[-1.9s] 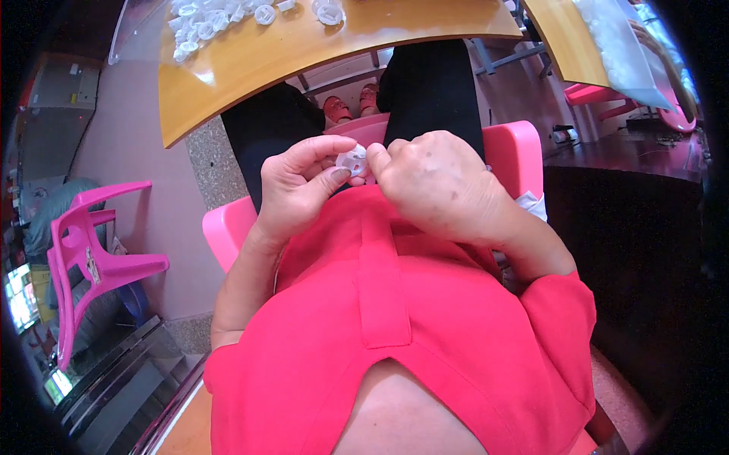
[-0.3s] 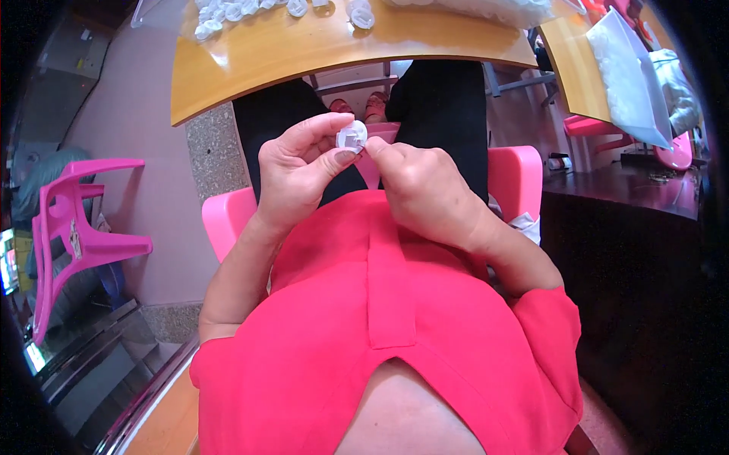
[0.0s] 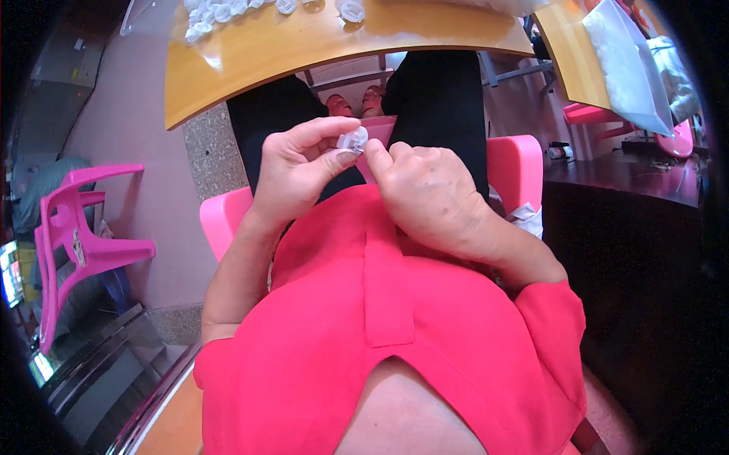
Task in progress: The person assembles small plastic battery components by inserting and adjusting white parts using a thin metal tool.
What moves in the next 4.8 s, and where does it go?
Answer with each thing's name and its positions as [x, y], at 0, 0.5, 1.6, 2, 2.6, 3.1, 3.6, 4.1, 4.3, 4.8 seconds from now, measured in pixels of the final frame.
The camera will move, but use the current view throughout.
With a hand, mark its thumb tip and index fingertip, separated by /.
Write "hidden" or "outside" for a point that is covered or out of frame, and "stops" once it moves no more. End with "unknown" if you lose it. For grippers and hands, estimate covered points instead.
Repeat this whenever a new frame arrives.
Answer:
thin metal tool: [361, 149] [358, 145] [367, 148] [370, 150] [370, 146] [387, 120] [384, 122] [374, 125] [379, 83] [364, 105]
round white plastic part: [353, 142] [348, 139] [365, 156] [348, 140] [354, 143] [275, 56] hidden hidden hidden hidden
round white plastic part: [286, 6] [286, 6] [286, 6] [286, 6] [286, 6] [286, 6] [286, 6] [275, 13] [324, 64] [359, 153]
left hand: [352, 154]/[355, 124] [342, 146]/[349, 115] [361, 153]/[367, 138] [332, 141]/[348, 117] [340, 145]/[354, 125] [259, 58]/[257, 35] outside [273, 4]/[273, 9] [305, 53]/[314, 51] [352, 160]/[354, 112]
right hand: [398, 171]/[389, 152] [388, 170]/[379, 150] [395, 179]/[390, 155] [413, 177]/[399, 142] [406, 173]/[399, 152] [418, 152]/[413, 136] [416, 152]/[414, 139] [409, 151]/[396, 131] [386, 122]/[380, 94] [375, 135]/[362, 114]

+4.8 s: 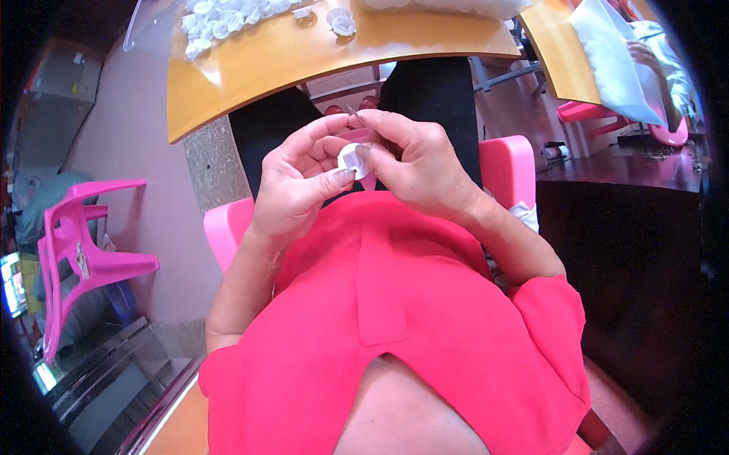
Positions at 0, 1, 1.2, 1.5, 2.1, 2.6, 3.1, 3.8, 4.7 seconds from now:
thin metal tool: [357, 115] [346, 157] [344, 154] [343, 148] [347, 144] [349, 146] [350, 152] [357, 155] [347, 150]
round white plastic part: [354, 160] [329, 152] [328, 151] [329, 150] [333, 148] [335, 150] [335, 153] [341, 158] [341, 165]
left hand: [347, 168]/[347, 122] [332, 172]/[323, 135] [331, 173]/[322, 134] [334, 176]/[321, 133] [325, 160]/[323, 129] [331, 164]/[326, 134] [334, 167]/[332, 141] [333, 172]/[335, 140] [336, 175]/[337, 146]
right hand: [367, 143]/[355, 124] [383, 174]/[346, 147] [381, 174]/[344, 147] [381, 170]/[340, 142] [388, 169]/[358, 139] [388, 172]/[361, 140] [385, 176]/[364, 146] [388, 178]/[379, 160] [386, 185]/[380, 165]

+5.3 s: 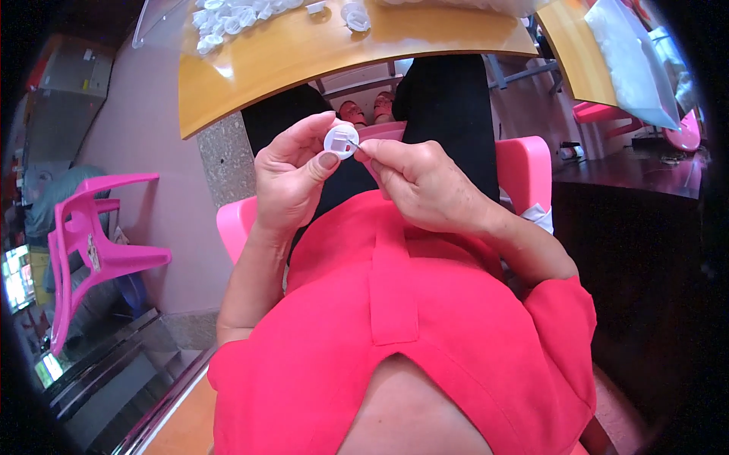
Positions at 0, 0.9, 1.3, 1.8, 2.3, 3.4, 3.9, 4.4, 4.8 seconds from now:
thin metal tool: [354, 144] [360, 153] [366, 152] [374, 150] [370, 150] [369, 161] [375, 153] [371, 153] [373, 147]
round white plastic part: [341, 141] [348, 145] [362, 157] [351, 145] [356, 148] [349, 152] outside hidden hidden
left hand: [337, 158]/[327, 111] [350, 163]/[345, 131] [365, 164]/[362, 146] [335, 149]/[346, 131] [336, 152]/[349, 132] [329, 153]/[345, 137] outside [348, 18]/[332, 22] [354, 27]/[344, 20]
right hand: [374, 165]/[360, 158] [388, 177]/[378, 155] [390, 180]/[391, 162] [414, 180]/[398, 158] [403, 176]/[395, 157] [412, 182]/[394, 164] [414, 175]/[402, 160] [407, 173]/[400, 164] [409, 170]/[404, 161]

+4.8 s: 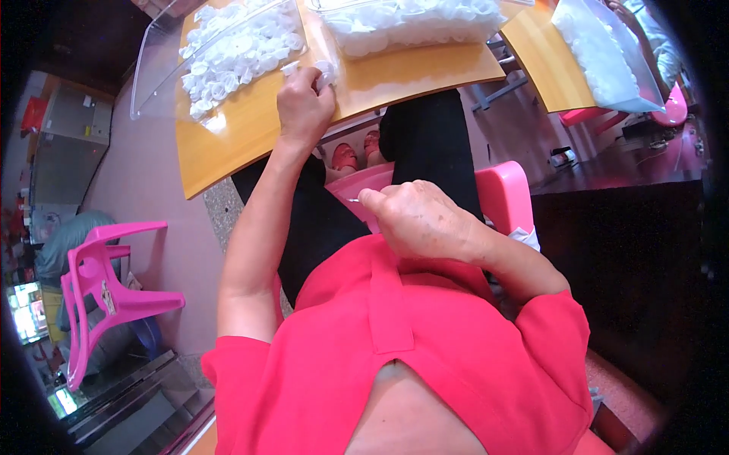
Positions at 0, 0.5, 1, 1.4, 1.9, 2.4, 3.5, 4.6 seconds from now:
thin metal tool: [354, 200] [366, 142] [342, 198] [342, 218] [343, 218] [336, 211] [344, 200] hidden
round white plastic part: [325, 74] [361, 165] [355, 230] [320, 216] [322, 218] [321, 218] [326, 211] [341, 216]
left hand: [328, 84]/[318, 78] [356, 175]/[355, 161] [352, 230]/[348, 207] [313, 225]/[315, 188] [318, 231]/[320, 198] [319, 230]/[317, 200] [323, 220]/[322, 192] [336, 225]/[337, 200]
right hand: [389, 217]/[383, 209] [371, 169]/[365, 165] [369, 220]/[353, 206] [377, 227]/[348, 214] [375, 228]/[341, 211] [366, 227]/[334, 209] [381, 220]/[350, 194] [381, 230]/[376, 213]

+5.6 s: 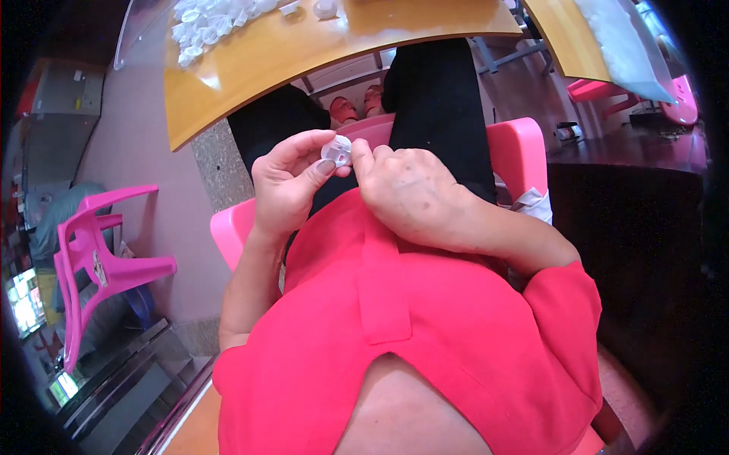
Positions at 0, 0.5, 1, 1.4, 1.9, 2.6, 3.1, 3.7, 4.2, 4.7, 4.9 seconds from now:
thin metal tool: hidden [349, 157] [338, 146] [337, 148] [341, 157] [344, 156] [346, 155] [346, 159] [350, 149] [354, 138] [355, 138]
round white plastic part: [337, 151] [336, 158] [319, 144] [323, 145] [330, 152] [353, 166] [324, 148] [339, 152] [344, 151] [328, 149] [328, 147]
left hand: [334, 164]/[334, 137] [328, 165]/[331, 138] [314, 161]/[311, 119] [325, 163]/[318, 124] [335, 166]/[331, 134] [354, 170]/[358, 148] [316, 164]/[320, 131] [335, 165]/[338, 138] [341, 161]/[345, 144] [309, 152]/[326, 131] [308, 151]/[325, 131]
right hand: [376, 177]/[372, 159] [379, 180]/[372, 165] [357, 165]/[350, 160] [356, 167]/[347, 160] [370, 181]/[367, 168] [388, 183]/[384, 166] [386, 176]/[372, 163] [369, 172]/[362, 168] [376, 178]/[369, 163] [390, 156]/[371, 143] [390, 155]/[371, 143]

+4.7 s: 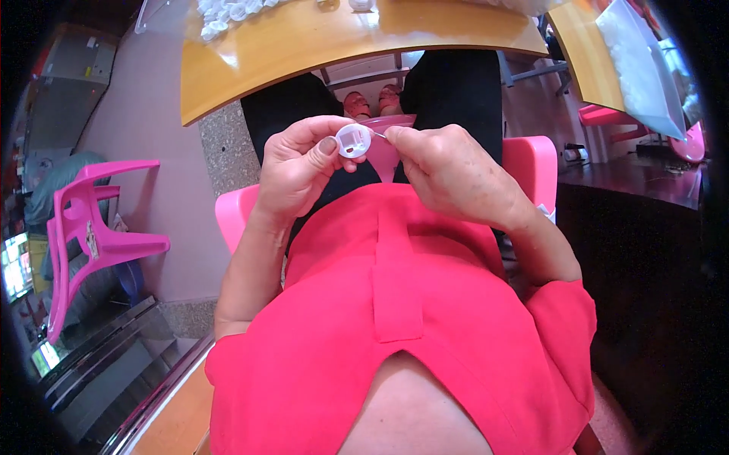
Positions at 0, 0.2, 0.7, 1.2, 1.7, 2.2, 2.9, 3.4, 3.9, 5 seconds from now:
thin metal tool: [379, 134] [380, 134] [369, 146] [370, 160] [386, 123] [384, 132] [393, 95] [392, 101] [368, 126] [369, 131]
round white plastic part: [353, 141] [353, 139] [360, 140] [366, 155] [340, 107] hidden hidden hidden hidden hidden
round white plastic part: outside outside outside outside outside outside [343, 53] [380, 136] [350, 121] [351, 125]
left hand: [333, 142]/[352, 123] [332, 141]/[351, 123] [341, 143]/[355, 123] [355, 153]/[364, 138] [326, 99]/[332, 92] outside [340, 65]/[336, 54] [359, 141]/[365, 111] [344, 133]/[343, 91] [345, 135]/[349, 101]
right hand: [412, 156]/[395, 141] [413, 155]/[395, 140] [400, 168]/[396, 153] [397, 179]/[400, 168] [416, 153]/[413, 140] [409, 157]/[412, 150] [403, 119]/[395, 107] [394, 132]/[389, 129] [401, 147]/[379, 120] [393, 156]/[382, 138]

